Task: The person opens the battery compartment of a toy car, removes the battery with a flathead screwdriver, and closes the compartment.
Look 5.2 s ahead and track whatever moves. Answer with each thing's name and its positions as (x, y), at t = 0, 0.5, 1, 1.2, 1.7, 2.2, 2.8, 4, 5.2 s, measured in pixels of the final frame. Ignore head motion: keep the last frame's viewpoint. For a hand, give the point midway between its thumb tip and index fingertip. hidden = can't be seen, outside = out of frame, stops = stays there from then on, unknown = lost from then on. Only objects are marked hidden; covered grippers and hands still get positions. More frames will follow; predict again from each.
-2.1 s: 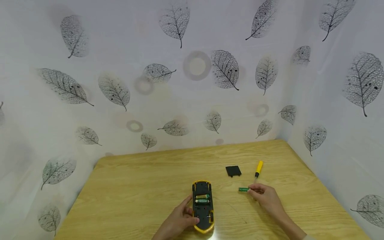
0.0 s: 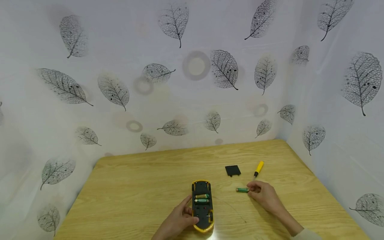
right hand: (247, 191) (243, 188) (224, 188) (217, 190) (209, 194) (208, 196) (202, 198) (194, 202) (195, 203)

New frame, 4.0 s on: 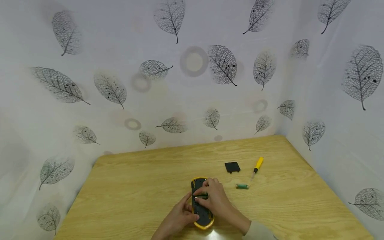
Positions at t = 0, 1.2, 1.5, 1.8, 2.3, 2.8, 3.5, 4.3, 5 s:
green and gold AA battery: (202, 197) (202, 197) (201, 197) (202, 197) (203, 196) (203, 197) (202, 194) (201, 193) (222, 182)
right hand: (194, 199) (194, 200) (195, 200) (197, 200) (196, 200) (199, 199) (196, 197) (196, 192) (219, 184)

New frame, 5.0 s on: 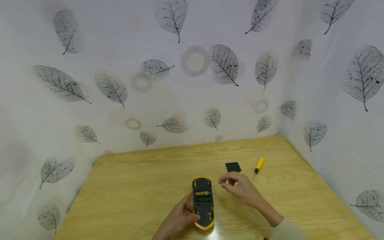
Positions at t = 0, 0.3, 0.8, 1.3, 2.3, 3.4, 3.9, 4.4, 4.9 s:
green and gold AA battery: (223, 182) (237, 181) (241, 188) (245, 194) (248, 195) (245, 193) stops
right hand: (220, 184) (234, 183) (241, 190) (241, 196) (248, 198) (251, 194) (249, 192) (220, 192) (209, 197)

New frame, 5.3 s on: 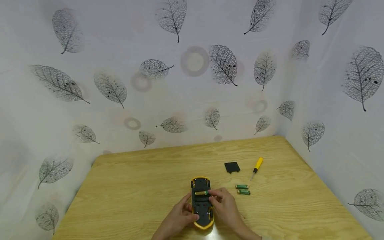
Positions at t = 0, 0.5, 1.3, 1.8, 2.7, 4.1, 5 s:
gold and green AA battery: (202, 193) (202, 192) (200, 191) (204, 189) (232, 181) (244, 199) (245, 199)
right hand: (208, 196) (206, 193) (203, 189) (206, 188) (235, 180) (249, 198) (250, 202)

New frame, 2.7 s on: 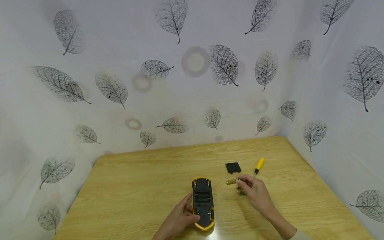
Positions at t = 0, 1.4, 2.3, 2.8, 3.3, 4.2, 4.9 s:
gold and green AA battery: (233, 181) (245, 199) stops
right hand: (236, 180) (250, 198) (251, 202) (251, 202) (252, 201) (250, 175) (243, 165)

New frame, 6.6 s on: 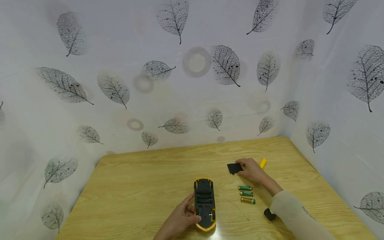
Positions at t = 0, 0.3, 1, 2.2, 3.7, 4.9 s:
black plastic battery cover: (235, 168) (236, 168) (237, 170) (225, 181) (206, 199) (206, 198)
right hand: (236, 168) (236, 168) (237, 170) (224, 182) (206, 201) (205, 200)

